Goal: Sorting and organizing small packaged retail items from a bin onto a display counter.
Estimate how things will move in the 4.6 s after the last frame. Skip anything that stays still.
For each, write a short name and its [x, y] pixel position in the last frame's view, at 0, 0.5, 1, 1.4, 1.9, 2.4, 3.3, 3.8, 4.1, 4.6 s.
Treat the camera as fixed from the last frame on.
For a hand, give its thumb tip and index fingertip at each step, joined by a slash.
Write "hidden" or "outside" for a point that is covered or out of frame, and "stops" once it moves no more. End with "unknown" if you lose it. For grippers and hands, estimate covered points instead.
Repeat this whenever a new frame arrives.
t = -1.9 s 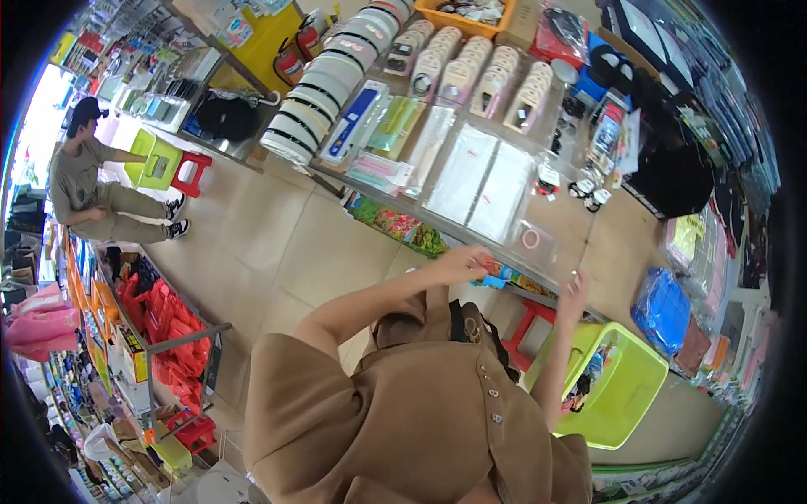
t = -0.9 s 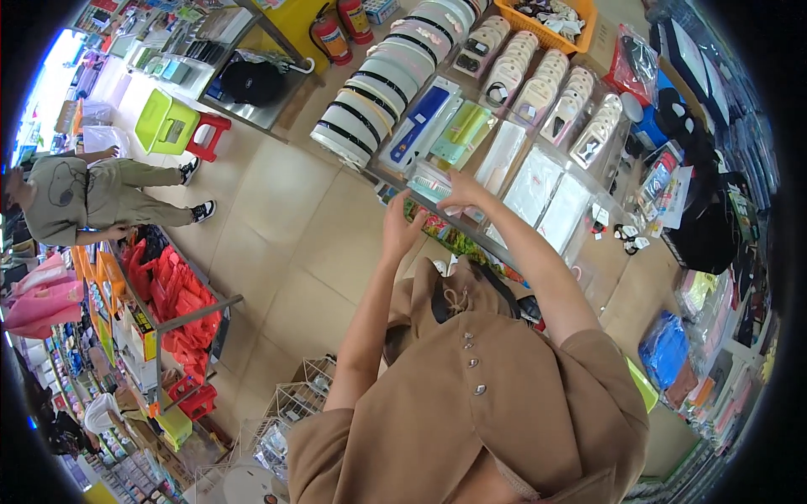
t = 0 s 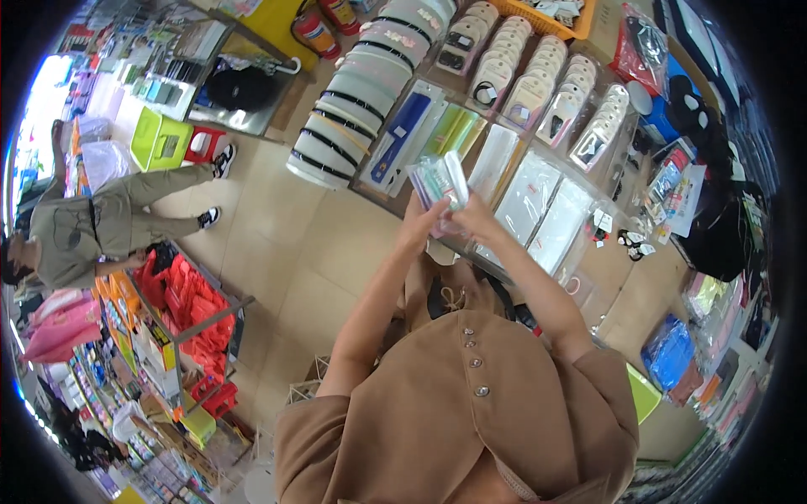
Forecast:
pink and teal packaged combs: [438, 184] [454, 142] [458, 141] [484, 157] [471, 154] [466, 156] [452, 152] [455, 156] [452, 161] [445, 157]
blue packaged comb stack: [401, 136] [401, 136] [401, 136] [401, 136] [401, 136] [401, 136] [401, 136] [401, 136] [409, 122] [409, 119]
yellow-green packaged combs: [454, 134] [454, 134] [454, 134] [483, 159] [458, 181] [452, 182] [443, 182] [443, 175] [438, 168] [435, 165]
long combs in white sleeves: [493, 169] [493, 169] [493, 169] [487, 182] [482, 181] [475, 180] [459, 167] [459, 168] [456, 168] [449, 164]
left hand: [444, 199]/[436, 184] [455, 156]/[441, 144] [453, 154]/[432, 143] [477, 172]/[466, 158] [458, 163]/[449, 154] [451, 163]/[441, 154] [439, 162]/[436, 159] [432, 154]/[435, 152] [415, 159]/[405, 130] [415, 163]/[392, 131]
right hand: [445, 213]/[445, 190] [448, 165]/[463, 153] [446, 161]/[470, 154] [470, 178]/[504, 168] [458, 169]/[476, 168] [463, 164]/[481, 165] [452, 170]/[459, 171] [444, 174]/[454, 162] [446, 175]/[452, 166] [436, 170]/[440, 166]

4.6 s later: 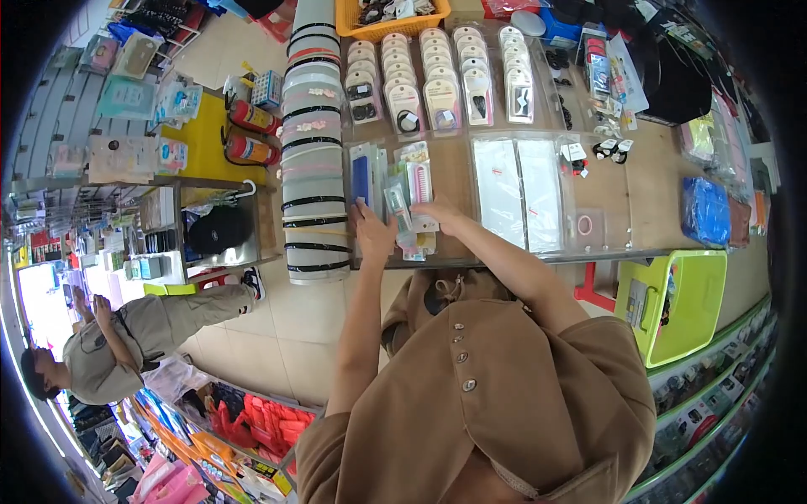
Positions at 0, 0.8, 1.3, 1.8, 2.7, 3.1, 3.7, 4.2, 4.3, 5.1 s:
pink and teal packaged combs: [411, 195] [436, 191] [446, 192] [445, 193] [444, 188] [514, 223] [635, 351] [656, 365] [663, 356] [665, 314]
blue packaged comb stack: [363, 183] [386, 194] [397, 192] [398, 195] [397, 183] [466, 207] [638, 327] [672, 341] [678, 331] [676, 287]
yellow-green packaged combs: [409, 205] [431, 205] [439, 204] [440, 204] [443, 213] [508, 254] [620, 361] [644, 368] [651, 359] [663, 325]
long combs in white sleeves: [419, 198] [443, 195] [452, 193] [453, 192] [451, 198] [514, 234] [628, 352] [648, 367] [654, 358] hidden
left hand: [391, 215]/[357, 201] [398, 198]/[362, 188] [408, 197]/[375, 191] [397, 194]/[365, 191] [418, 201]/[403, 184] [478, 229]/[465, 200] [626, 345]/[631, 314] [657, 352]/[662, 339] [664, 342]/[667, 330] [643, 307]/[655, 284]
right hand: [412, 210]/[413, 203] [437, 204]/[438, 201] [441, 201]/[446, 191] [441, 206]/[446, 193] [433, 215]/[440, 201] [493, 254]/[511, 221] [617, 359]/[621, 350] [646, 367]/[648, 360] [655, 357]/[655, 351] [642, 327]/[646, 331]

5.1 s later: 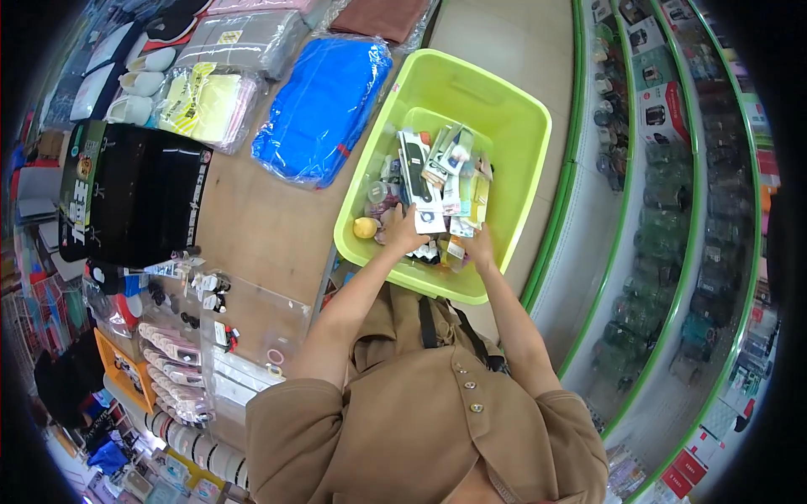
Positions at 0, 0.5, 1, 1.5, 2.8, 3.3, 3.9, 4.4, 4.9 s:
blue packaged comb stack: [421, 180] [404, 172] stops
left hand: [427, 242]/[411, 204] [436, 266]/[416, 241] [436, 305]/[408, 288] [404, 375]/[394, 376] [405, 384]/[398, 385] [396, 382]/[390, 380] [394, 390]/[392, 390] [383, 378]/[378, 376] [356, 337]/[345, 330]
right hand: [459, 239]/[475, 222] [437, 282]/[437, 252] [434, 272]/[422, 256] [434, 265]/[425, 251] [439, 264]/[433, 246] [442, 263]/[438, 248] [442, 264]/[442, 250] [443, 267]/[437, 242] [437, 279]/[432, 257]

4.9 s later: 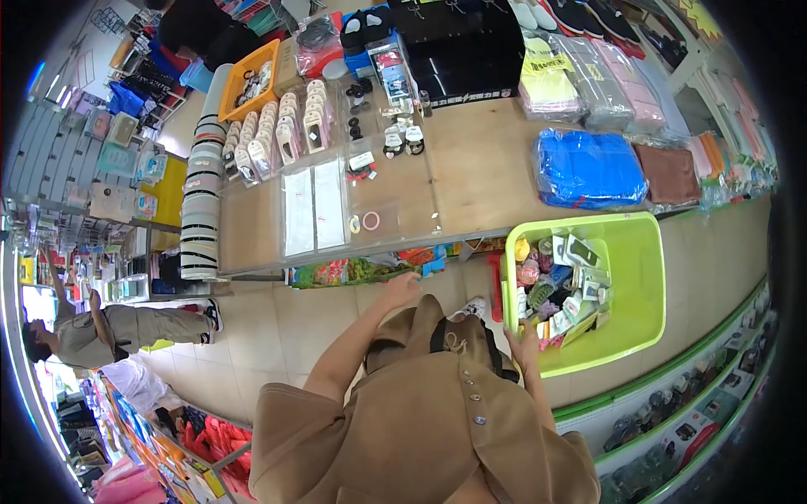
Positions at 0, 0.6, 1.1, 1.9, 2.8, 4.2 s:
left hand: [418, 291]/[417, 279] [394, 195]/[394, 186] [398, 106]/[382, 93] [406, 91]/[386, 82] [405, 89]/[386, 80] [403, 93]/[399, 89]
right hand: [508, 331]/[523, 317] [479, 195]/[488, 178] [473, 171]/[485, 154] [474, 169]/[485, 151] unknown

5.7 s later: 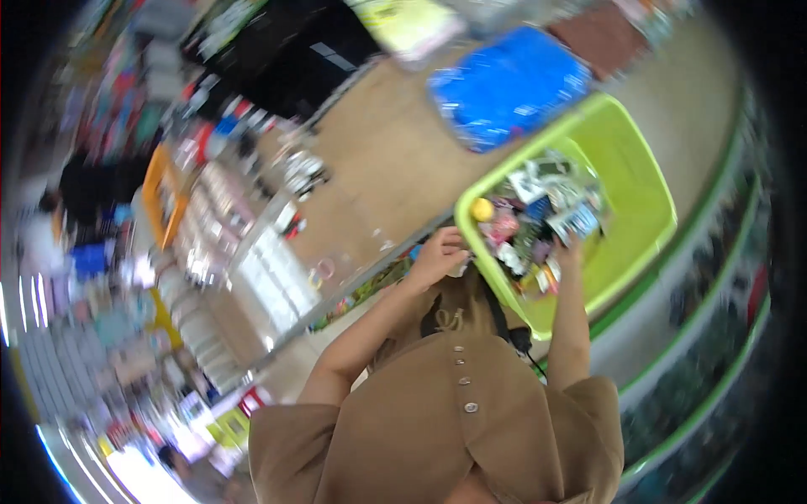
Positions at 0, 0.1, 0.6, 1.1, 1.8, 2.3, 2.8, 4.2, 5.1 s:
left hand: [466, 255]/[459, 232] [449, 253]/[442, 233] [324, 225]/[318, 215] [284, 162]/[269, 148] [287, 152]/[276, 136] [290, 167]/[290, 144] [304, 177]/[292, 146] [282, 161]/[275, 155] [293, 176]/[296, 168]
right hand: [568, 228]/[570, 223] [571, 234]/[572, 231] [455, 201]/[459, 178] [379, 168]/[375, 152] stops

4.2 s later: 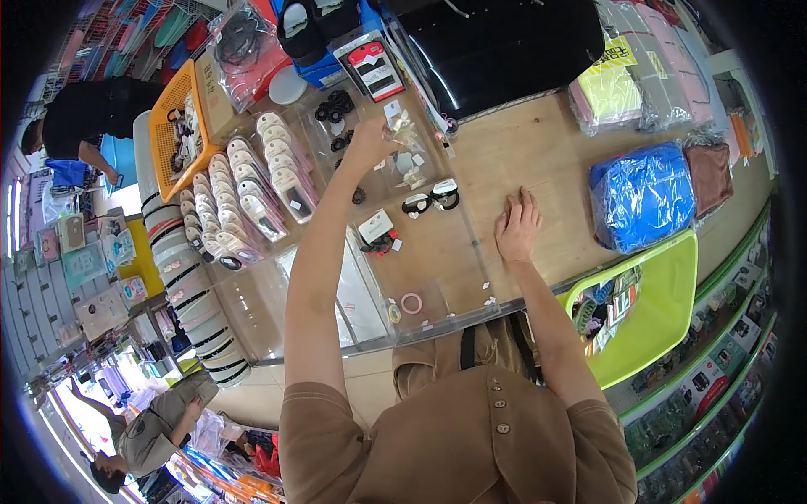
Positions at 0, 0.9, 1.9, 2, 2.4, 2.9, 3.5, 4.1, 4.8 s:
bunch of tagged pale hair clips: [403, 144] [409, 164] [410, 160] [413, 158] [412, 156] [562, 283] [593, 331] [585, 335] hidden
left hand: [397, 147]/[387, 133] [403, 170]/[402, 157] [399, 163]/[399, 149] [399, 160]/[397, 150] [402, 159]/[402, 147] [551, 280]/[553, 264] [586, 314]/[583, 303] [564, 343]/[572, 328] [505, 345]/[506, 329]

